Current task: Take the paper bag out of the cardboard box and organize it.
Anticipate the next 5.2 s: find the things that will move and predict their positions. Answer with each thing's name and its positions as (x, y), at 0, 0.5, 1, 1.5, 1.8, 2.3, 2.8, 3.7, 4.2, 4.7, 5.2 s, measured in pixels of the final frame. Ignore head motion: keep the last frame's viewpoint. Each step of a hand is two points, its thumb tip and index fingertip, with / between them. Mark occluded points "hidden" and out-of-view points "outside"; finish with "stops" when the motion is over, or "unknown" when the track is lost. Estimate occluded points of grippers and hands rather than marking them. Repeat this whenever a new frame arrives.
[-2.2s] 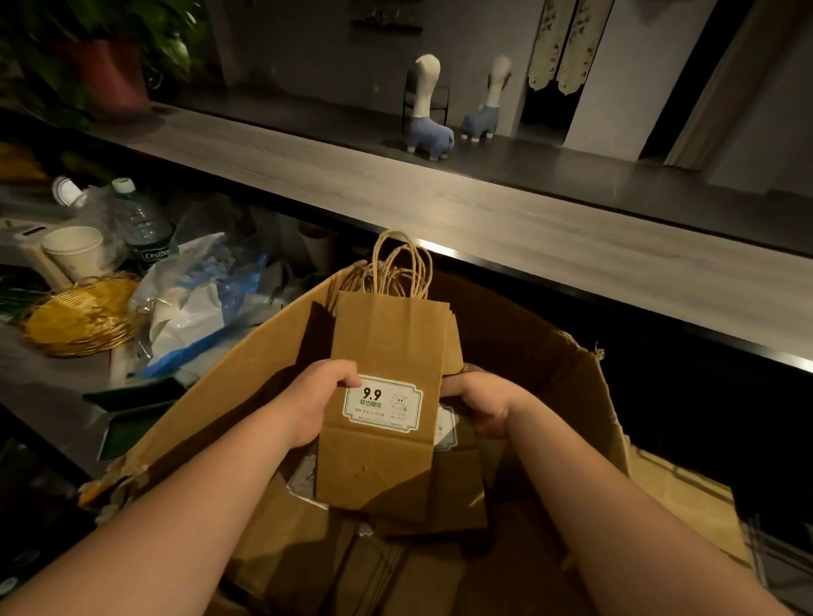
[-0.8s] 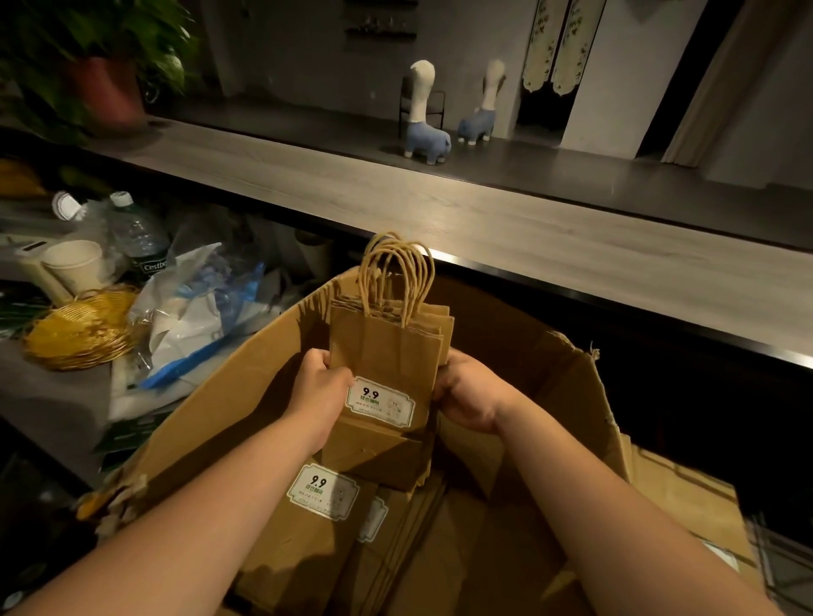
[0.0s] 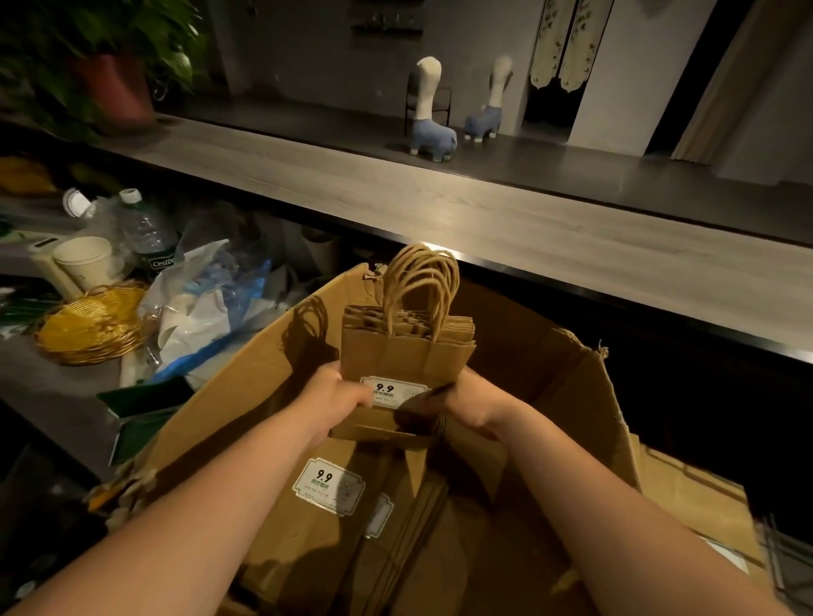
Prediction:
stack of brown paper bags: (399, 381) (408, 339) (585, 319) outside outside outside outside (789, 603) (694, 512) stops
left hand: (371, 407)/(375, 383) (394, 362)/(388, 334) (516, 293)/(523, 272) outside/(795, 400) (765, 589)/(763, 509) outside/(689, 548) (693, 555)/(650, 490) (666, 544)/(630, 481) (666, 515)/(656, 475) (636, 366)/(651, 354) (437, 363)/(447, 361)
right hand: (413, 403)/(397, 379) (427, 367)/(420, 340) (590, 291)/(578, 268) outside outside outside/(767, 585) (736, 544)/(769, 531) (697, 558)/(762, 532) (709, 509)/(751, 479) (664, 377)/(659, 356) (430, 373)/(441, 350)

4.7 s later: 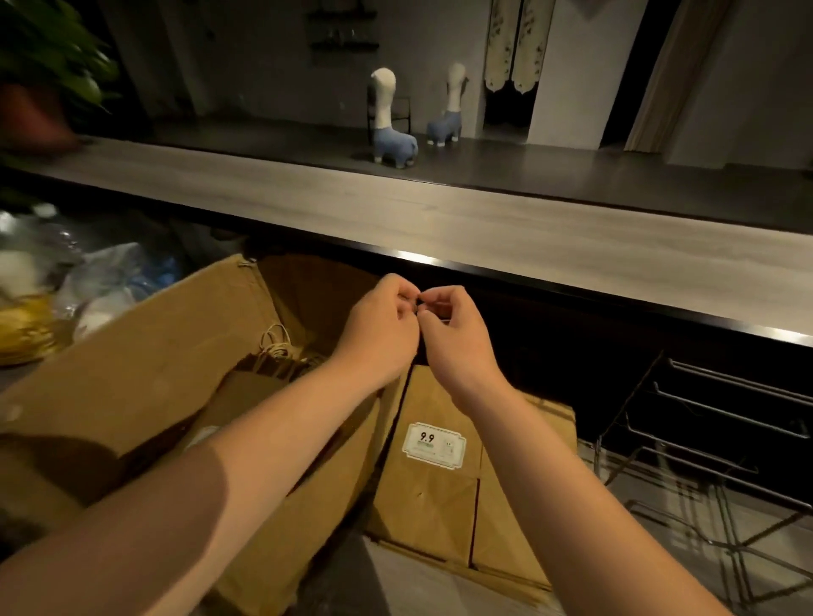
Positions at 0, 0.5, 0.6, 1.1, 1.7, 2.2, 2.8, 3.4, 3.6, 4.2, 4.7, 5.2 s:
stack of brown paper bags: (222, 413) (222, 413) (222, 413) (201, 461) (207, 463) (261, 466) (281, 395) (249, 375) (245, 370) (204, 370) (192, 371) (188, 371)
left hand: (409, 304)/(423, 293) (268, 321)/(278, 319) (244, 333)/(255, 333) (220, 406)/(206, 400) (221, 428)/(203, 419) (238, 431)/(230, 429) (247, 363)/(248, 364) (243, 336)/(247, 340) (238, 329)/(247, 337) (215, 334)/(216, 336) (197, 340)/(195, 344) (197, 340)/(196, 342)
right hand: (423, 309)/(421, 293) (260, 329)/(282, 312) (241, 337)/(253, 340) (282, 413)/(296, 424) (292, 411)/(301, 423) (293, 416)/(304, 417) (305, 355)/(306, 353) (288, 337)/(269, 326) (285, 335)/(272, 317) (291, 428)/(296, 439) (253, 429)/(253, 440) (253, 423)/(255, 424)

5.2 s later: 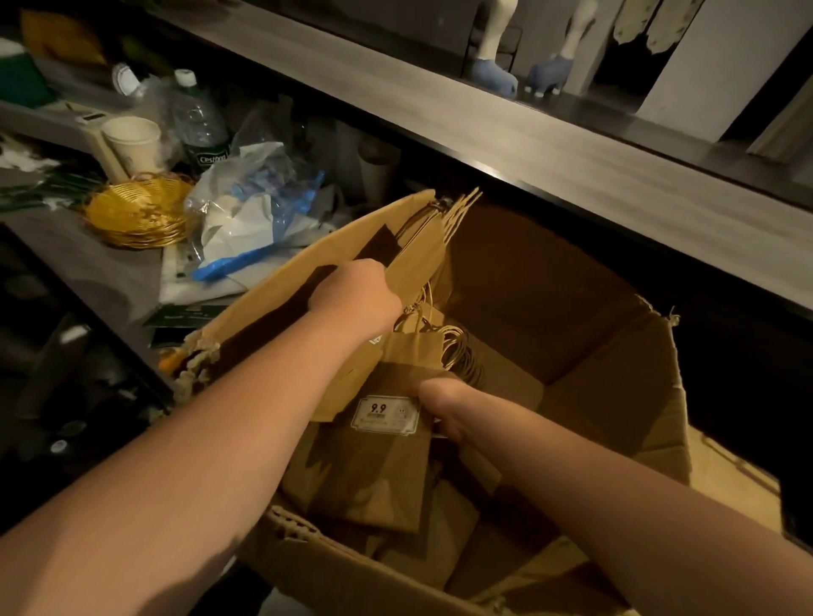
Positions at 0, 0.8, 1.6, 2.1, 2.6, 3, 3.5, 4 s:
stack of brown paper bags: (375, 328) (386, 305) (378, 275) (457, 299) (445, 315) (459, 334) (466, 296) (568, 254)
left hand: (384, 291)/(383, 293) (385, 259)/(385, 275) (371, 239)/(374, 250) (420, 270)/(423, 267) (447, 302)/(431, 283) (451, 357)/(418, 334) (443, 315)/(437, 294) (548, 256)/(534, 222)
right hand: (406, 392)/(403, 392) (461, 352)/(461, 352) (512, 289)/(525, 261) (512, 279)/(506, 260) (479, 289)/(478, 257) (478, 343)/(461, 316) (477, 334)/(468, 313) (573, 274)/(585, 228)

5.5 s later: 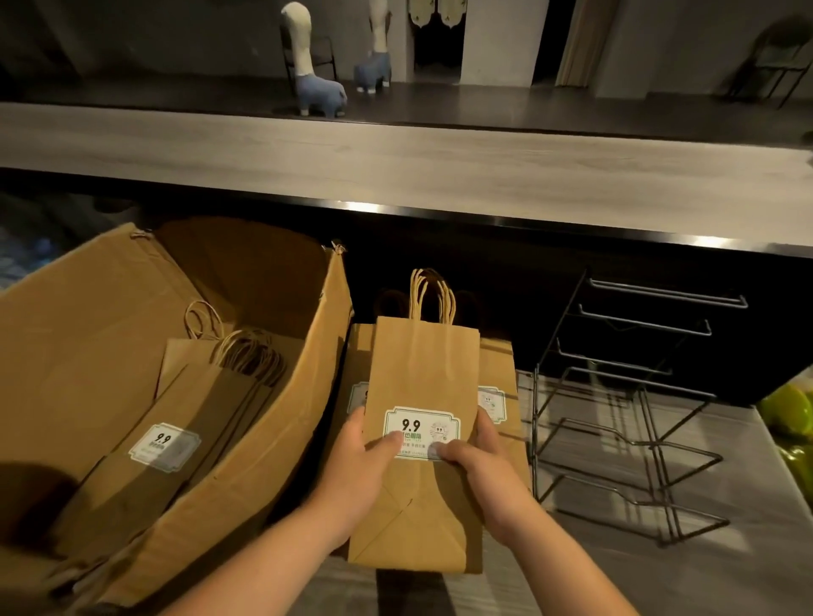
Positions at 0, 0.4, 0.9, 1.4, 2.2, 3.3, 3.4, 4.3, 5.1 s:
stack of brown paper bags: (419, 445) (395, 397) (384, 403) (368, 390) (368, 390) (368, 390) (368, 390) hidden hidden
stack of brown paper bags: (152, 464) (152, 464) (152, 464) (152, 464) (152, 464) (166, 468) (163, 461) (91, 415) (88, 404)
left hand: (399, 432)/(395, 403) (379, 407)/(352, 369) (372, 409)/(345, 381) (369, 374)/(364, 326) (110, 295)/(122, 294) (148, 435)/(144, 423) (148, 425)/(144, 408) (107, 374)/(102, 364) (105, 352)/(111, 346)
right hand: (434, 450)/(441, 408) (411, 387)/(441, 355) (375, 400)/(427, 379) (371, 333)/(381, 309) (130, 297)/(144, 302) (222, 393)/(236, 401) (225, 393)/(234, 400) (246, 377)/(252, 391) (178, 403)/(198, 389)

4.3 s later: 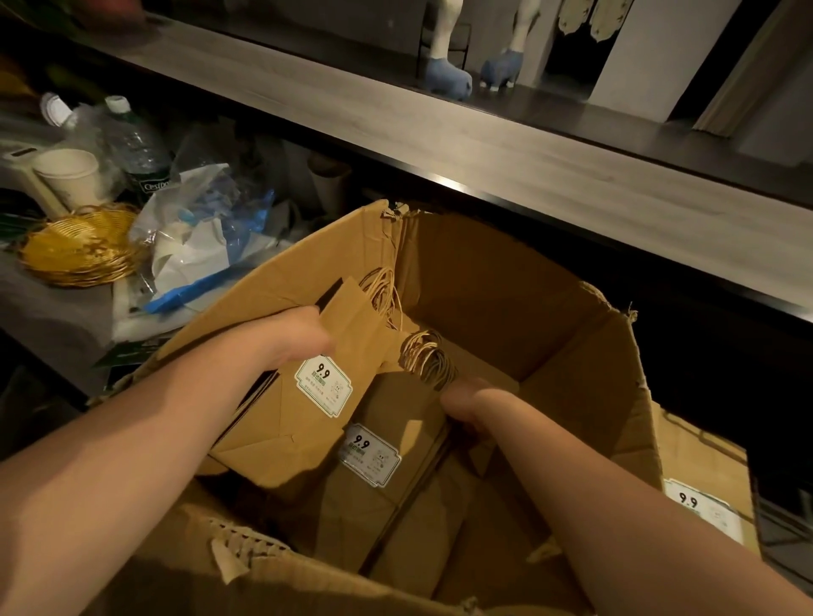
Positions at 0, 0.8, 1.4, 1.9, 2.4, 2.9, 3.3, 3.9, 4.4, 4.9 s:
stack of brown paper bags: (315, 391) (321, 382) (317, 383) (417, 352) (426, 320) (414, 322) (414, 322) (410, 341) stops
left hand: (334, 353)/(327, 341) (341, 333)/(343, 326) (339, 319)/(342, 321) (373, 314)/(391, 295) (360, 264)/(376, 238) (366, 265)/(376, 244) (369, 260)/(400, 248) (386, 366)/(374, 335) (394, 375)/(383, 336) (401, 364)/(382, 335)
right hand: (446, 393)/(445, 407) (395, 406)/(402, 392) (480, 323)/(485, 290) (476, 288)/(477, 274) (492, 269)/(484, 246) (473, 274)/(468, 251) (470, 274)/(471, 257) (444, 331)/(435, 302) (427, 342)/(433, 302) (427, 362)/(427, 337)

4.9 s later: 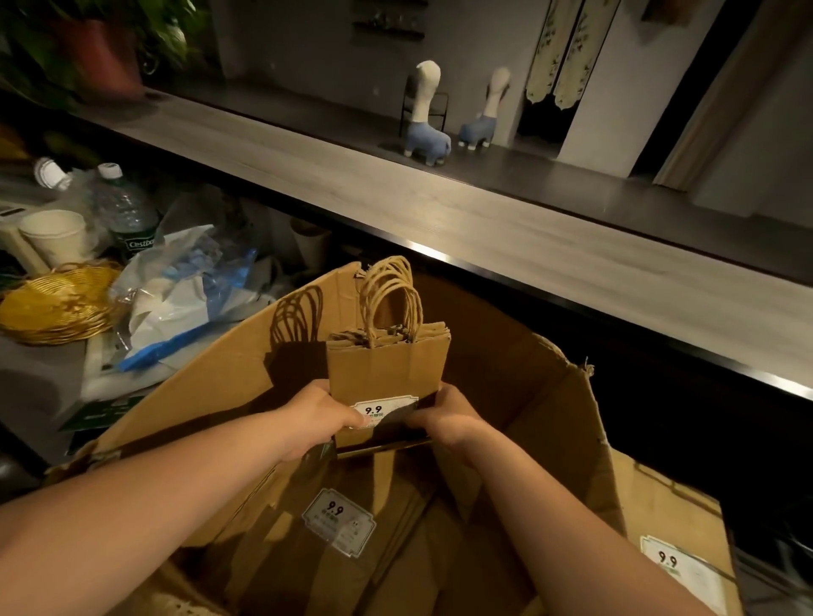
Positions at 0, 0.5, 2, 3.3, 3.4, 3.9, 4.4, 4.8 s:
stack of brown paper bags: (386, 394) (399, 321) outside (709, 614) (701, 581) stops
left hand: (374, 421)/(356, 391) (377, 329)/(379, 302) outside/(637, 537) (664, 563)/(634, 509) (665, 541)/(648, 501) (653, 374)/(647, 375) (407, 339)/(415, 355) (351, 415)/(342, 414)
right hand: (399, 418)/(400, 393) (406, 363)/(402, 322) outside/(739, 615) (681, 568)/(726, 526) (685, 547)/(713, 503) (655, 410)/(652, 368) (437, 378)/(447, 336) (383, 415)/(408, 375)

